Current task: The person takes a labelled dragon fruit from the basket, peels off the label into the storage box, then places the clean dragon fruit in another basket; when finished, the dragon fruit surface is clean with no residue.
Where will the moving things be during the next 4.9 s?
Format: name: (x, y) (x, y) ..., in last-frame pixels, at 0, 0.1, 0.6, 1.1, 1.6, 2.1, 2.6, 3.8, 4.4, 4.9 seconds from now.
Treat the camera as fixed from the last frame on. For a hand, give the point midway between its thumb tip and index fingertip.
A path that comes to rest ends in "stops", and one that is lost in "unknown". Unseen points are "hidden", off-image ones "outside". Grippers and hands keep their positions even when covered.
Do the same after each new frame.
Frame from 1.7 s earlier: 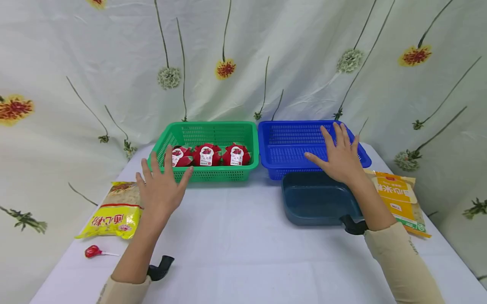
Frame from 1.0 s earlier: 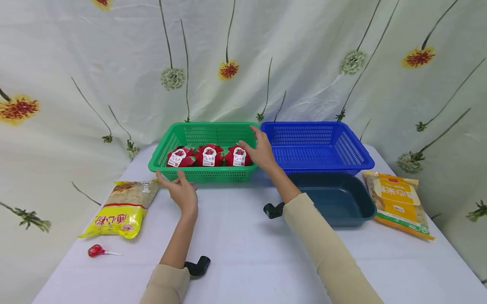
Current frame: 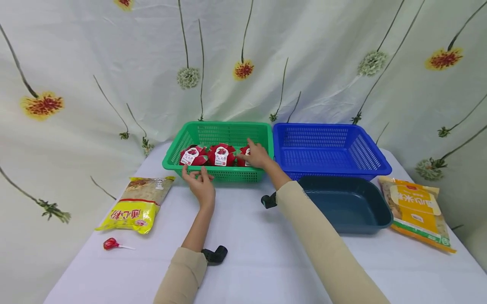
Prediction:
red dragon fruit: (246, 157) (246, 157) (245, 157) (245, 155) (248, 151) (254, 140) (270, 191) (252, 217) (253, 214) (252, 211)
white fruit label sticker: (248, 155) (248, 156) (248, 154) (248, 154) (250, 149) (261, 141) (283, 199) (267, 215) (266, 212) (259, 208)
left hand: (185, 165) (185, 165) (185, 165) (185, 165) (185, 164) (186, 164) (186, 164) (186, 164) (201, 165) (241, 206)
right hand: (233, 145) (234, 146) (234, 150) (234, 151) (236, 145) (245, 133) (258, 191) (256, 214) (255, 213) (252, 209)

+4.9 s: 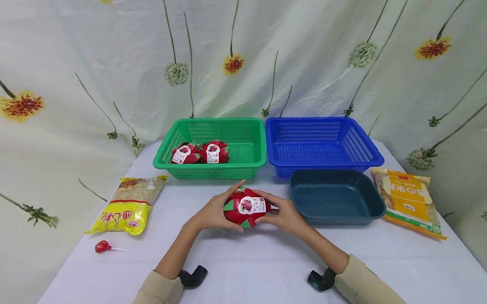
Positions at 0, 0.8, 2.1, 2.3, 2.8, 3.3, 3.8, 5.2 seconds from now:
white fruit label sticker: (252, 205) (255, 208) (256, 207) (254, 209) (312, 179) (329, 196) (313, 198) (312, 198)
right hand: (245, 206) (254, 197) (255, 202) (256, 206) (315, 172) (321, 183) (304, 188) (302, 197)

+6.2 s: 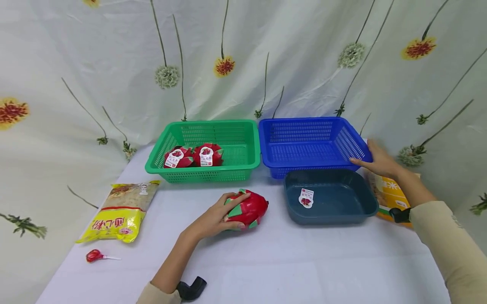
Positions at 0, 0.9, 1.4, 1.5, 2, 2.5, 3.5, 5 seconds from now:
red dragon fruit: (247, 209) (286, 129) (300, 117) (299, 123) (307, 141) (307, 151) (337, 150) (336, 148)
left hand: (237, 209) (275, 132) (292, 114) (292, 119) (302, 139) (302, 144) (329, 145) (317, 144)

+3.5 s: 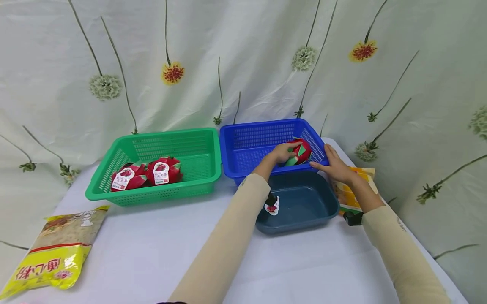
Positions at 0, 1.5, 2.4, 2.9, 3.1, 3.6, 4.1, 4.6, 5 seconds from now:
red dragon fruit: (164, 171) (164, 171) (164, 171) (164, 171) (164, 171) (160, 170) (164, 170) (163, 149) (177, 190)
white fruit label sticker: (161, 172) (161, 172) (161, 172) (161, 172) (161, 172) (159, 170) (164, 171) (163, 149) (186, 199)
left hand: (290, 148) (278, 148) (112, 160) (103, 186) stops

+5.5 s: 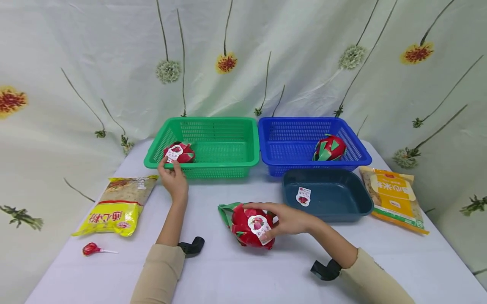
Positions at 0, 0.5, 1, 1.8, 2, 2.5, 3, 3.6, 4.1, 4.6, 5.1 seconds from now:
red dragon fruit: (251, 225) (237, 207) (235, 202) (236, 203) (236, 203) (232, 203) (232, 202) (235, 203) stops
white fruit label sticker: (260, 228) (248, 211) (248, 200) (245, 202) (245, 202) (242, 201) (242, 202) (244, 203) (250, 210) (320, 179) (316, 195)
left hand: (162, 158) (161, 158) (162, 158) (226, 201) (228, 204) (225, 202) (226, 202) (228, 203) stops
right hand: (243, 222) (239, 200) (242, 198) (239, 198) (239, 199) (238, 197) (243, 193) (246, 195) (254, 196) (320, 171) (309, 187)

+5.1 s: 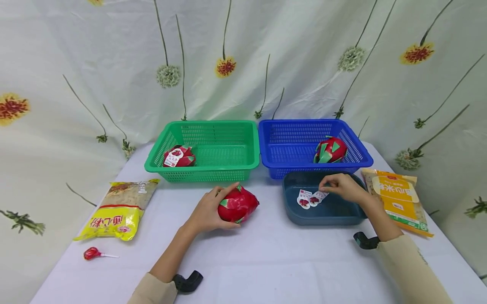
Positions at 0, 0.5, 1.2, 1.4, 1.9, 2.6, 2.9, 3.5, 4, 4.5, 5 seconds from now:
red dragon fruit: (237, 204) (238, 205) (237, 205) (238, 205) (237, 203) (236, 205) (236, 206) (251, 182) (299, 117) (301, 138) (304, 149)
left hand: (229, 204) (229, 204) (229, 204) (229, 204) (229, 203) (225, 206) (223, 207) (238, 182) (286, 114) (295, 129) (297, 141)
right hand: (310, 189) (305, 194) (306, 194) (305, 195) (304, 195) (344, 142) (346, 152) stops

